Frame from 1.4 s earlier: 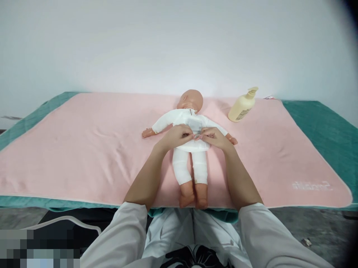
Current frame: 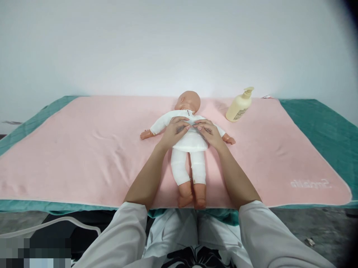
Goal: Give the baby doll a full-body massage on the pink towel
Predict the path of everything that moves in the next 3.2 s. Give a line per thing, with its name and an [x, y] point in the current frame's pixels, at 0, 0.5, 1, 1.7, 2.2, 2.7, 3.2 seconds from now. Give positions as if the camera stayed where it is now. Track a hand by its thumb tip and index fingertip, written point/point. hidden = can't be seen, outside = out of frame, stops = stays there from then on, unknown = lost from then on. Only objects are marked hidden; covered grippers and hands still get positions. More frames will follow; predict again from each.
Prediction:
left hand: [189, 127]/[191, 128] [189, 128]/[191, 126] [190, 127]/[190, 119] [191, 128]/[189, 117] [191, 128]/[189, 118] [191, 125]/[189, 117] [178, 121]/[181, 120]
right hand: [198, 127]/[192, 127] [194, 129]/[190, 125] [195, 129]/[191, 121] stops

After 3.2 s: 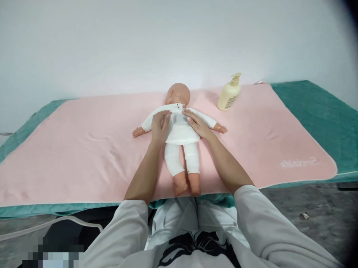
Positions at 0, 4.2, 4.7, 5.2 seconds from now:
right hand: [186, 118]/[179, 112] [183, 132]/[181, 135] stops

